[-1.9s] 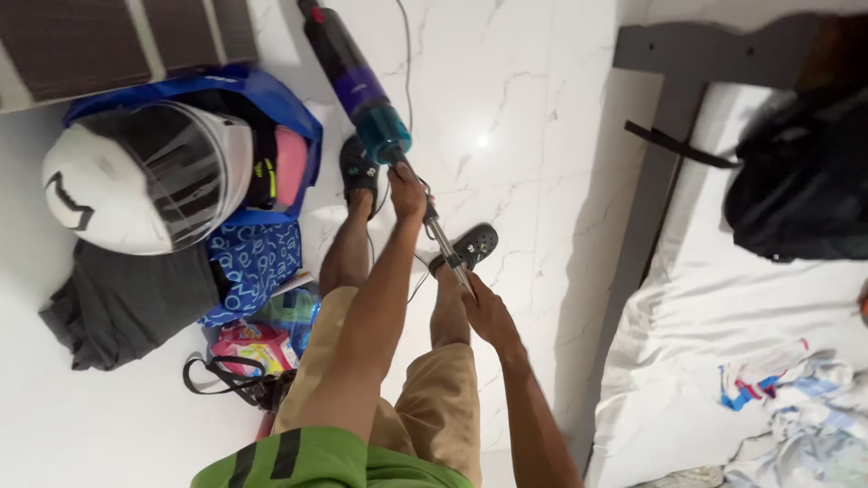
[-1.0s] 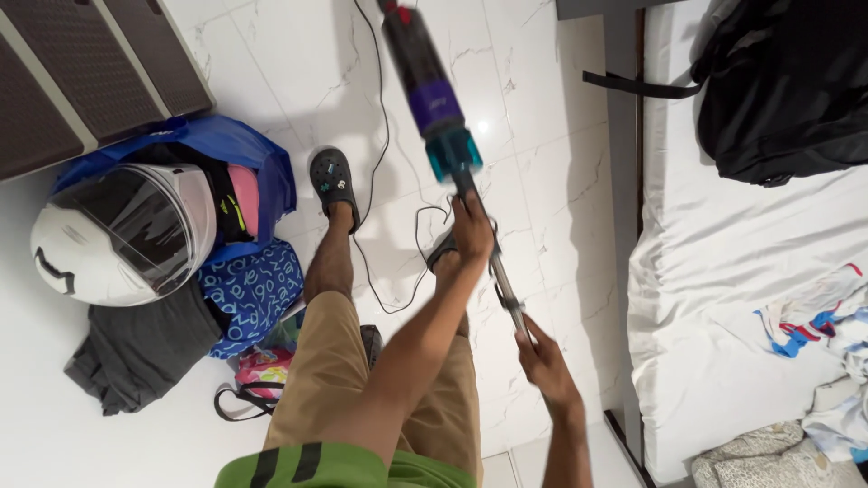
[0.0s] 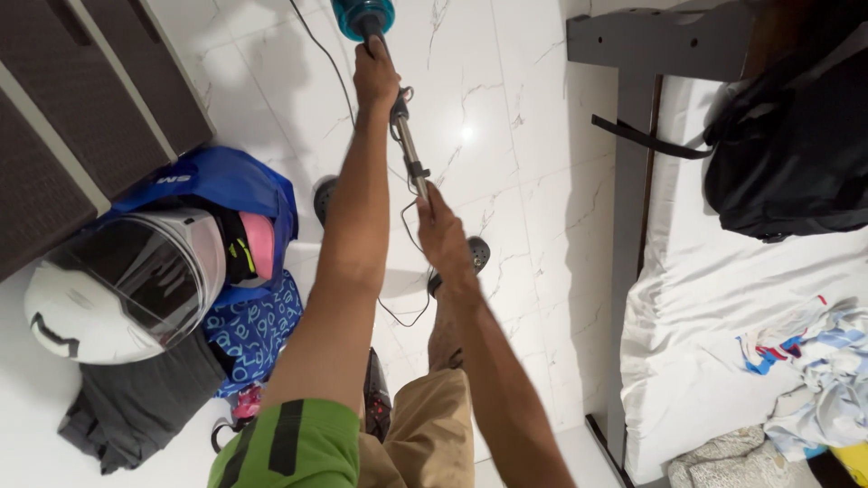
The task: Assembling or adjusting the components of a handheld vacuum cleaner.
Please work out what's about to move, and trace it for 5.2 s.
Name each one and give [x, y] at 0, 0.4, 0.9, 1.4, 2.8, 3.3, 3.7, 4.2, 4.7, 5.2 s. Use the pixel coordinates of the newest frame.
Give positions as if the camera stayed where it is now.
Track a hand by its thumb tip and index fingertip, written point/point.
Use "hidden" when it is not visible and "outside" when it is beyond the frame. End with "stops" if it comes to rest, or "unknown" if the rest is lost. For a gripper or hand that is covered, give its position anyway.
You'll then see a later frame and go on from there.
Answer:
purple and teal stick vacuum cleaner: [362, 14] [382, 25] [419, 83] [433, 104] outside outside outside [355, 6] [353, 44] [334, 40]
left hand: [373, 36]/[378, 47] [398, 66]/[398, 75] [439, 133]/[428, 122] [446, 141]/[437, 157] unknown
right hand: [421, 201]/[426, 186] [425, 225]/[432, 208] [452, 272]/[452, 261] [455, 201]/[461, 196] [438, 80]/[445, 89] [394, 67]/[403, 75] [392, 75]/[397, 77] [390, 167]/[384, 151] [453, 268]/[453, 254] [470, 242]/[468, 231]

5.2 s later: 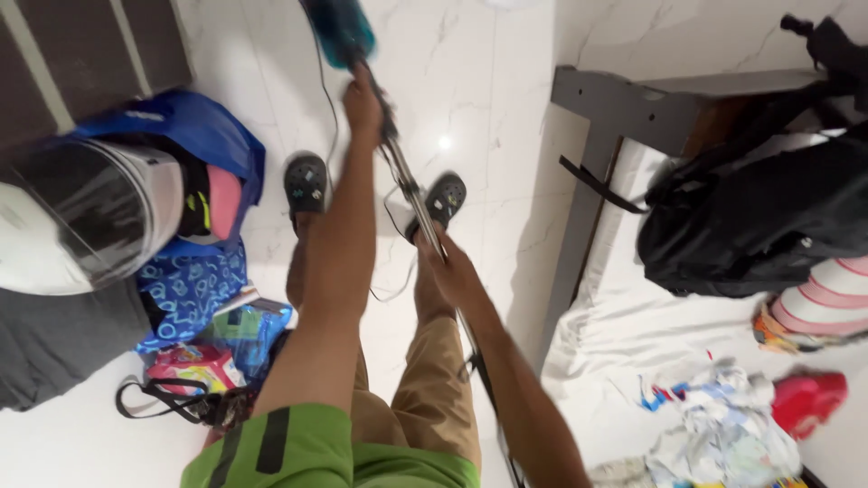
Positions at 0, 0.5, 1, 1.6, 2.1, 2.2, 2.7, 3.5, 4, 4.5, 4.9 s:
purple and teal stick vacuum cleaner: [345, 34] outside [406, 5] outside outside [451, 20] [470, 14] [560, 151] [594, 144] [606, 43] [630, 29]
left hand: [363, 67]/[381, 87] [449, 7]/[437, 24] [409, 46]/[420, 65] outside [441, 40]/[445, 60] [440, 69]/[445, 86] [461, 47]/[462, 74] [536, 174]/[523, 180] [558, 157]/[545, 168] [574, 50]/[560, 65] [583, 44]/[571, 61]
right hand: [429, 249]/[430, 239] [443, 203]/[435, 201] [429, 238]/[436, 220] [399, 152]/[410, 141] [419, 231]/[433, 216] [415, 253]/[429, 238] [422, 241]/[433, 225] [507, 328]/[508, 313] [536, 313]/[535, 295] [533, 226]/[538, 220] [572, 222]/[579, 209]

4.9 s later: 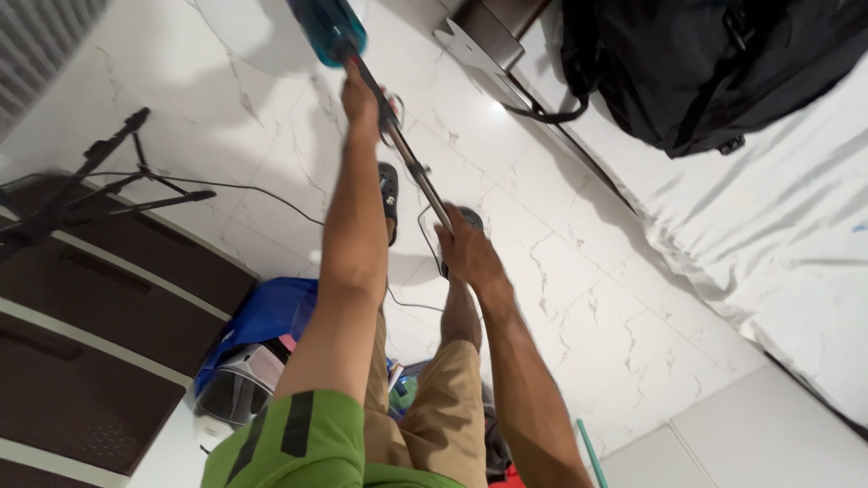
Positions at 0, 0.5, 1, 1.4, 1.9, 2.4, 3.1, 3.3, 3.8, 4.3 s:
purple and teal stick vacuum cleaner: [335, 33] [409, 101] [413, 160] [342, 161] [343, 158] [339, 166] [375, 121] [377, 121] [390, 131] [392, 140]
left hand: [346, 62]/[366, 71] [422, 133]/[433, 140] [429, 183]/[447, 186] [361, 177]/[383, 177] [364, 183]/[381, 183] [360, 192]/[378, 193] [383, 130]/[400, 132] [385, 133]/[405, 141] [405, 155]/[421, 157] [407, 168]/[424, 168]
right hand: [438, 227]/[447, 202] [486, 294]/[491, 273] [521, 323]/[523, 299] [468, 308]/[472, 282] [457, 323]/[463, 297] [446, 338]/[451, 308] [475, 280]/[481, 257] [472, 291]/[481, 271] [490, 303]/[496, 281] [498, 309]/[506, 284]

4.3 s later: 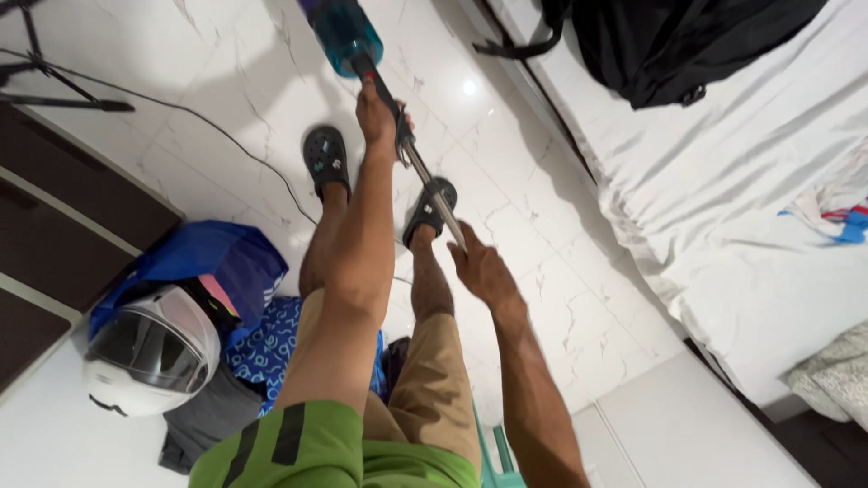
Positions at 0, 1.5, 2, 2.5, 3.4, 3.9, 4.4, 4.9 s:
purple and teal stick vacuum cleaner: [349, 39] [305, 84] [349, 117] [291, 128] [252, 33] [274, 53] [374, 36] outside
left hand: [364, 82]/[383, 89] [322, 128]/[343, 141] [361, 156]/[380, 165] [314, 162]/[340, 167] [272, 76]/[300, 88] [295, 97]/[319, 113] [382, 68]/[398, 87] outside
right hand: [450, 247]/[461, 222] [389, 287]/[401, 265] [425, 315]/[438, 296] [415, 305]/[422, 275] [365, 245]/[371, 216] [377, 265]/[383, 247] [452, 246]/[455, 226] [424, 122]/[430, 104]

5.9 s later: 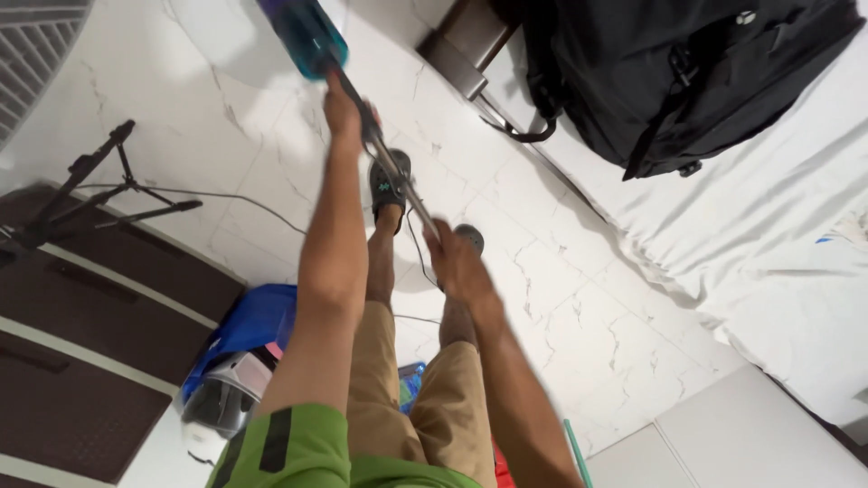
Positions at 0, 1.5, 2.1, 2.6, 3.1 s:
purple and teal stick vacuum cleaner: [312, 45] outside outside outside outside
left hand: [329, 70]/[362, 92] outside/[323, 4] outside outside outside
right hand: [431, 230]/[436, 218] [372, 164]/[383, 158] [381, 156]/[392, 150] [370, 58]/[385, 49] [352, 63]/[369, 56]

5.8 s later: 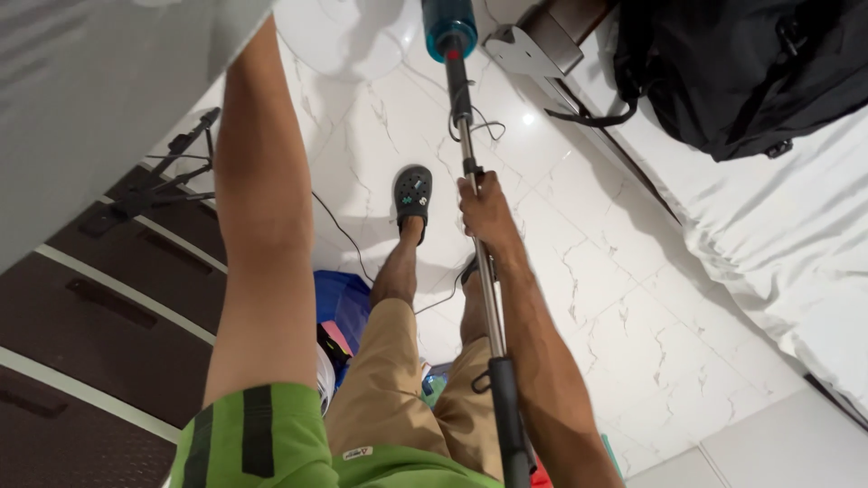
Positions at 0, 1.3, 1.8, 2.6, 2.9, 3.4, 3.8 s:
purple and teal stick vacuum cleaner: [449, 27] [429, 176] [427, 188] [472, 161] [508, 158] [466, 147] [479, 131]
white pedestal fan: hidden hidden [251, 334] [273, 266] stops
right hand: [461, 179]/[470, 189] [484, 278]/[498, 279] [489, 288]/[507, 285] [563, 283]/[568, 281] [639, 285]/[626, 283] [602, 256]/[600, 262] [602, 262]/[599, 275]

